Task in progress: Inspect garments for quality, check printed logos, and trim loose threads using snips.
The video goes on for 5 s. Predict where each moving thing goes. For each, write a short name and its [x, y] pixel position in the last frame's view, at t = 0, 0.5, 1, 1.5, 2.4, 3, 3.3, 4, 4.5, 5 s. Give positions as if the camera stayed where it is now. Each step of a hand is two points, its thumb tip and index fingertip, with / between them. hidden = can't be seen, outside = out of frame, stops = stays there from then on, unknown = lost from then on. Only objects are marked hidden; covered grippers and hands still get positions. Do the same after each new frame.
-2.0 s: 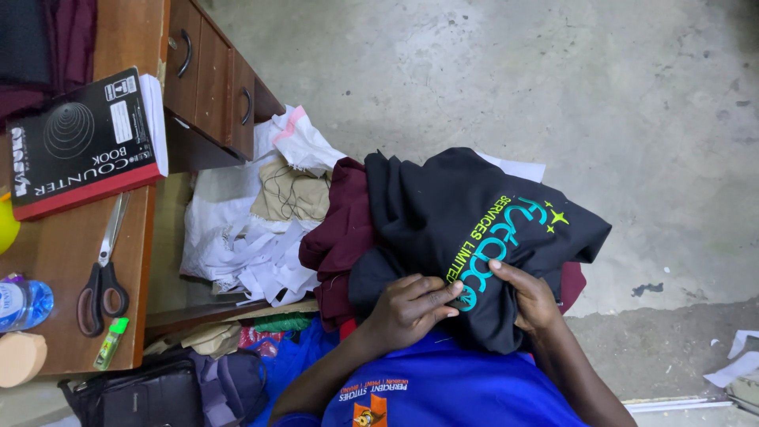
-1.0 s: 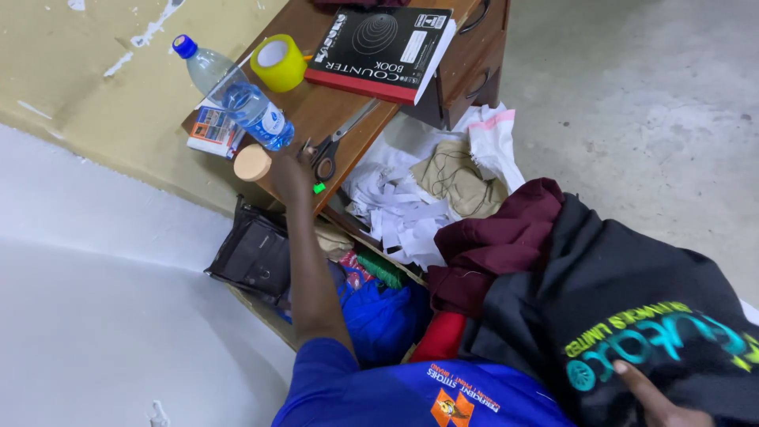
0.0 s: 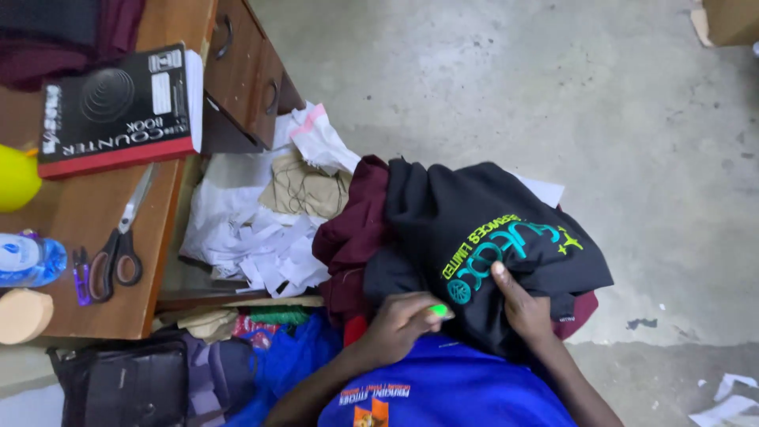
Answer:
green lighter: [435, 312] [454, 287] hidden hidden hidden hidden hidden hidden hidden hidden
left hand: [433, 312]/[437, 317] [450, 275]/[453, 303] [456, 273]/[456, 302] [450, 273]/[451, 301] [447, 252]/[446, 280] [445, 247]/[441, 282] [443, 250]/[437, 278] [452, 249]/[443, 277] [453, 255]/[457, 283] [450, 252]/[456, 280]
right hand: [492, 273]/[493, 248] [497, 283]/[500, 255] [499, 282]/[504, 256] [505, 281]/[509, 255] [493, 289]/[494, 262] [488, 290]/[488, 264] [484, 288]/[486, 271] [477, 302]/[475, 293] [484, 304]/[480, 303] [479, 306]/[475, 302]

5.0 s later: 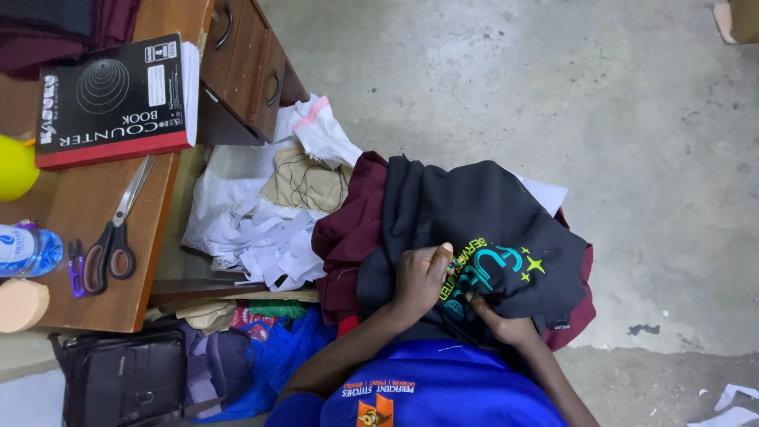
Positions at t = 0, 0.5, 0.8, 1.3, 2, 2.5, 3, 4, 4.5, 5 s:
black garment with embroidered logo: [474, 244] [472, 245] [472, 245] [471, 246] [473, 247] [471, 249] [468, 258] [451, 244] [434, 238] [451, 233]
green lighter: hidden hidden hidden hidden hidden [458, 286] [429, 222] [122, 242] [131, 234] [132, 219]
left hand: [447, 248]/[451, 276] [446, 241]/[449, 272] [448, 240]/[450, 271] [444, 241]/[443, 265] [448, 234]/[446, 265] [456, 290]/[467, 293] [438, 252]/[440, 243] [140, 247]/[111, 238] [142, 239]/[123, 231] [69, 242]/[61, 235]
right hand: [474, 303]/[470, 300] [475, 306]/[469, 303] [472, 307]/[469, 305] [470, 307]/[466, 295] [467, 313]/[467, 313] [474, 310]/[475, 316] [465, 313]/[464, 293] [462, 268]/[465, 247] [238, 142]/[230, 130] [413, 255]/[402, 238]

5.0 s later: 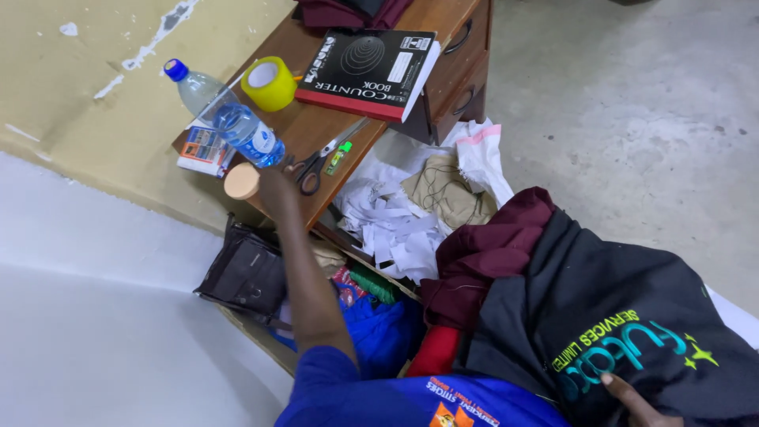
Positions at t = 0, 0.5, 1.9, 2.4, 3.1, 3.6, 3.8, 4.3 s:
black garment with embroidered logo: [611, 320] [601, 336] [635, 370] [632, 366] [633, 365] [638, 364] [640, 367] [644, 367]
purple thread snips: hidden hidden [583, 391] [587, 390] [588, 388] [596, 392] [598, 392] [602, 391]
left hand: [294, 169]/[291, 162] [274, 173]/[276, 168] [606, 411]/[635, 381] [612, 406]/[635, 381] [612, 398]/[633, 379] [619, 409]/[639, 382] stops
right hand: [552, 319]/[550, 297] [607, 398]/[593, 374] outside/[630, 416] outside/[627, 420] outside/[628, 421] outside/[625, 426] outside/[630, 426] outside/[631, 422]

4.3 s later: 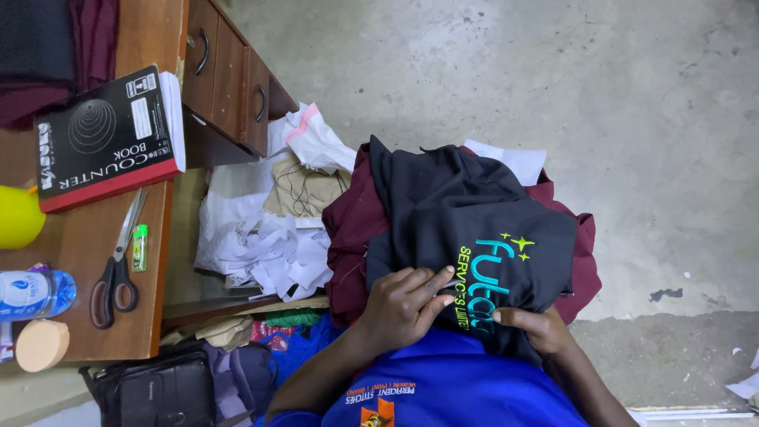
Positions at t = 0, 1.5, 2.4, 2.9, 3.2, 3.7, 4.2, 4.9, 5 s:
purple thread snips: [439, 289] [427, 287] stops
left hand: [449, 298]/[449, 270] [446, 284]/[442, 258] [448, 284]/[442, 257] [446, 282]/[439, 259] [444, 280]/[439, 261] [443, 282]/[439, 254] [447, 280]/[442, 253] stops
right hand: [501, 319]/[486, 289] [502, 322]/[492, 311] [498, 326]/[484, 299] [498, 330]/[485, 311] [499, 329]/[482, 303] [494, 327]/[481, 300] [488, 333]/[475, 310] stops

